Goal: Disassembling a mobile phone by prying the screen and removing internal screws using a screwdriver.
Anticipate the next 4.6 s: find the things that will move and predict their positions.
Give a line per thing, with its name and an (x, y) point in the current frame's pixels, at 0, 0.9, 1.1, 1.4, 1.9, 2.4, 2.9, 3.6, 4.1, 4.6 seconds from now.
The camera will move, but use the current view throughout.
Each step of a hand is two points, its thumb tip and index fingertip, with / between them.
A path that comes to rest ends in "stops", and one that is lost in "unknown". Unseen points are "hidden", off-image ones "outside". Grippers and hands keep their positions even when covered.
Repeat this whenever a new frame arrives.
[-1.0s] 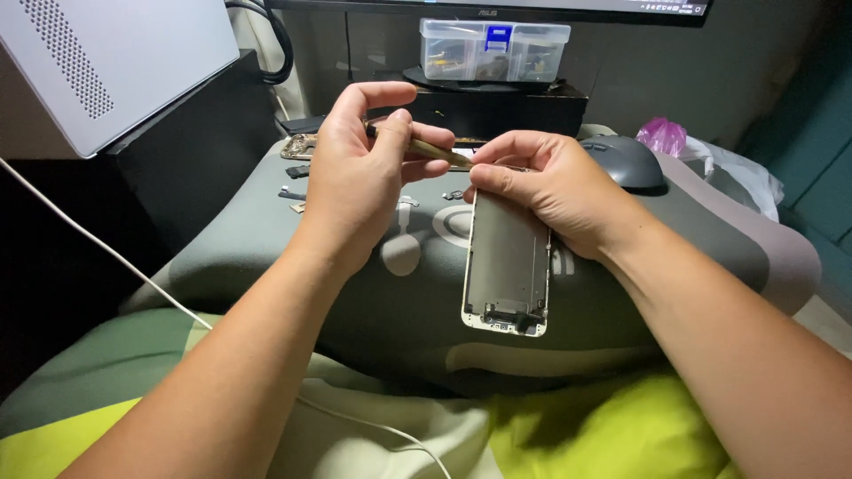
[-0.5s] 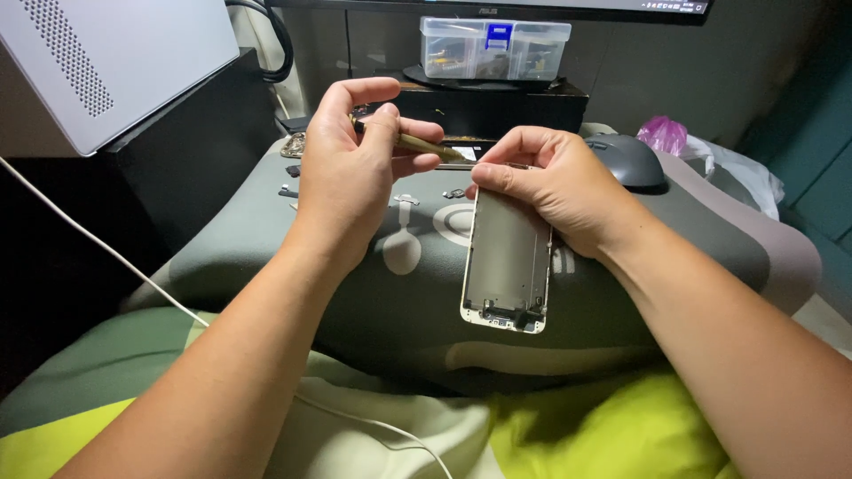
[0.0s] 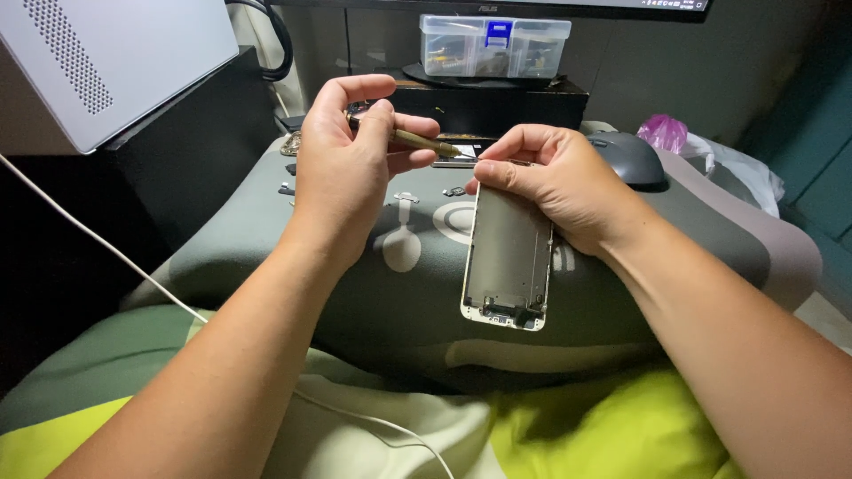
phone screen assembly: (509, 247) (511, 248) (512, 248) (510, 242) (511, 239) (513, 242) (517, 241) (524, 241) stops
left hand: (385, 104)/(394, 89) (383, 105)/(395, 89) (385, 104)/(394, 89) (370, 107)/(376, 84) (381, 111)/(389, 91) (383, 111)/(392, 91) (401, 103)/(403, 116) (410, 109)/(411, 122) stops
right hand: (477, 168)/(485, 165) (476, 167)/(481, 168) (473, 170)/(477, 169) (483, 165)/(480, 158) (490, 161)/(489, 143) (491, 160)/(489, 142) (493, 159)/(490, 139) (496, 159)/(496, 136) stops

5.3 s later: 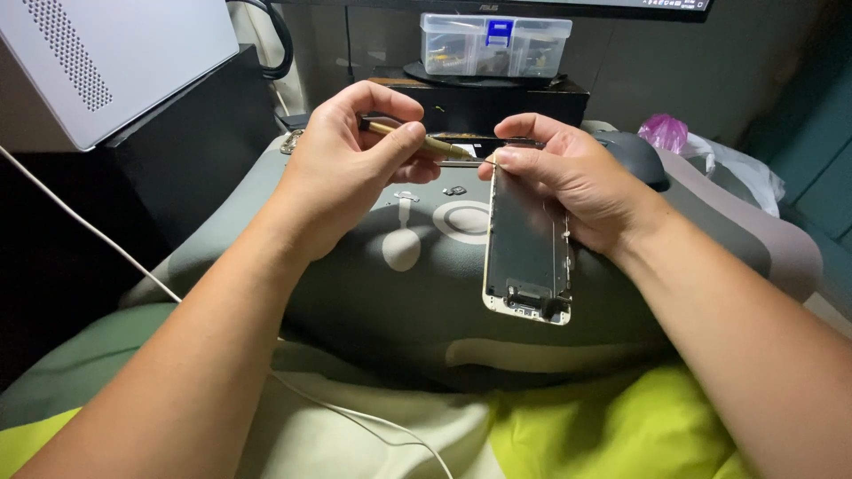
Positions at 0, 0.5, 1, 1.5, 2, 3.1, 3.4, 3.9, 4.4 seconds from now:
brass precision screwdriver: (425, 142) (426, 143) (410, 132) (393, 123) (418, 134) (421, 140) stops
left hand: (423, 123)/(417, 119) (426, 120)/(417, 131) (401, 109)/(395, 93) (393, 101)/(373, 77) (410, 110)/(397, 93) (413, 117)/(397, 109) (421, 113)/(397, 126) (421, 129)/(413, 114) (416, 119)/(412, 128)

